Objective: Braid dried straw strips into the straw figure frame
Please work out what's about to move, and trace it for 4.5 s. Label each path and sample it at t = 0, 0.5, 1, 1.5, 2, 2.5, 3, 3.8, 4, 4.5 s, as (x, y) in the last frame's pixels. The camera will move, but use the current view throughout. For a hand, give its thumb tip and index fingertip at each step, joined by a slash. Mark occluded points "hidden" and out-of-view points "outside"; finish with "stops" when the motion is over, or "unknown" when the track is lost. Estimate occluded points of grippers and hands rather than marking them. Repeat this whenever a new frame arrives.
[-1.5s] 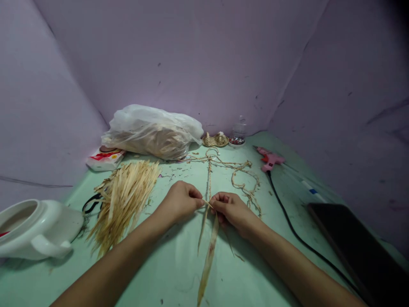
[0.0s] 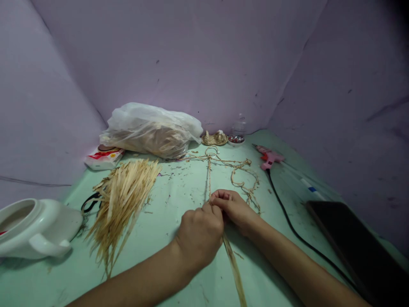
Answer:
dried straw strip: (231, 256) (233, 254) (235, 254) (250, 256) (257, 231) (264, 210) (251, 241) hidden hidden hidden
left hand: (211, 219)/(214, 214) (210, 201)/(212, 195) (211, 205)/(210, 209) (212, 206)/(209, 210) (213, 207)/(212, 209) (214, 207)/(213, 208) (214, 207)/(214, 209) (213, 207)/(214, 209) (213, 205)/(211, 207) (207, 206)/(207, 211)
right hand: (209, 202)/(213, 203) (210, 201)/(214, 203) (214, 202)/(214, 206) (221, 205)/(219, 210) (220, 225)/(220, 230) (219, 203)/(214, 205) (218, 207)/(216, 212) (217, 206)/(215, 210) (212, 202)/(213, 201) (210, 203)/(212, 207)

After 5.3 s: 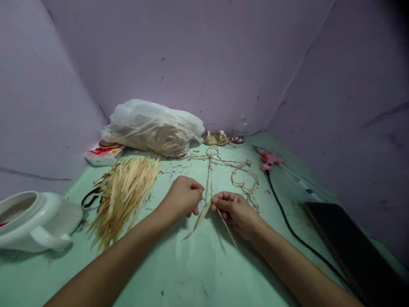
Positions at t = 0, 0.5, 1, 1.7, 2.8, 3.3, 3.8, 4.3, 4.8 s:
dried straw strip: hidden (254, 255) (224, 251) (183, 246) (175, 254) (180, 247) (178, 237) (177, 235) (176, 234)
right hand: (211, 202)/(214, 205) (216, 204)/(213, 207) (217, 214)/(214, 218) (210, 202)/(211, 206) (209, 204)/(213, 205) (211, 203)/(216, 206) (214, 206)/(214, 209) (215, 214)/(213, 219) (226, 199)/(226, 205)

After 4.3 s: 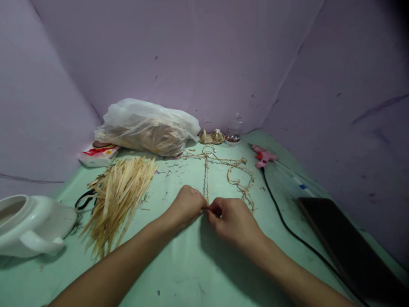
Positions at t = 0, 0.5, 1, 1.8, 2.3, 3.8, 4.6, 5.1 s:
dried straw strip: (173, 235) (172, 233) (168, 237) (176, 261) (223, 254) (239, 250) (237, 246) (235, 244)
left hand: (205, 208)/(204, 210) (207, 207)/(205, 208) (199, 209)/(203, 210) (206, 216)/(205, 223) (207, 207)/(207, 211) (202, 211)/(203, 212) (185, 193)/(186, 195) (144, 174)/(147, 175)
right hand: (211, 212)/(209, 217) (221, 197)/(221, 203) (206, 204)/(208, 206) (205, 202)/(209, 204) (205, 205)/(207, 206) (206, 207)/(208, 212) stops

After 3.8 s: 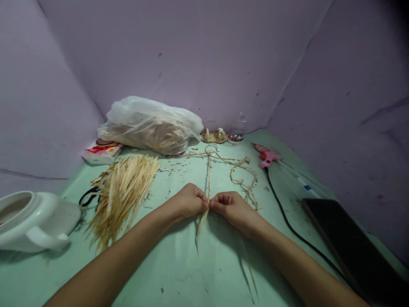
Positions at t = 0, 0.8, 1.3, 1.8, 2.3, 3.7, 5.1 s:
dried straw strip: hidden hidden (138, 198) (142, 188) (207, 228) (225, 240) (237, 236)
left hand: (205, 209)/(207, 211) (189, 191)/(190, 193) (148, 172)/(151, 173) (148, 167)/(149, 167) (207, 211)/(207, 214) (204, 202)/(204, 207) (212, 205)/(212, 203)

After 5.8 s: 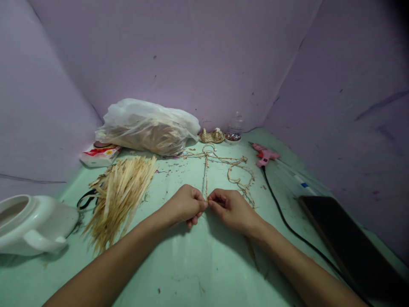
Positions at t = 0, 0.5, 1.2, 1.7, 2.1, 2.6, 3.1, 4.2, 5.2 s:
dried straw strip: (249, 242) (251, 244) (190, 255) (192, 263) (194, 268) (191, 262) (207, 258) (210, 261) (199, 275)
dried straw strip: hidden hidden (250, 234) (237, 233) (227, 232) (217, 232) hidden (205, 267) (192, 278)
left hand: (206, 207)/(204, 210) (205, 207)/(206, 211) (209, 210)/(207, 210) (205, 212)/(207, 216) (206, 218)/(205, 221) (206, 206)/(209, 205) (207, 213)/(205, 216) (206, 215)/(206, 215) (213, 229)/(212, 231)
right hand: (211, 204)/(209, 208) (213, 205)/(214, 211) (214, 204)/(216, 212) (209, 210)/(210, 211) (208, 209)/(209, 210) (208, 205)/(211, 209) (211, 211)/(210, 212) (216, 204)/(213, 203) (208, 214)/(209, 214)

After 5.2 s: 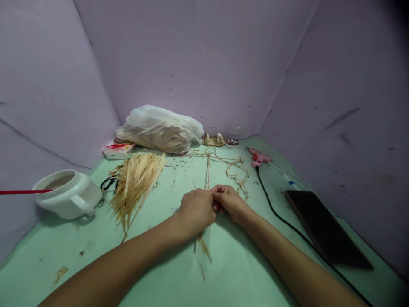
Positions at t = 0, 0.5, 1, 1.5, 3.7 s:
braided straw cord: (208, 175) (209, 174) (209, 174) (209, 175) (204, 160)
dried straw strip: (201, 240) (220, 241) (220, 241) (224, 238) hidden
dried straw strip: (195, 242) (199, 231) (198, 227) (197, 224) hidden
left hand: (213, 208)/(212, 209) (209, 196)/(212, 198) unknown
right hand: (209, 197)/(210, 197) (209, 195)/(211, 196) (210, 196)/(211, 197) (214, 196)/(214, 200) (165, 158)/(165, 158)

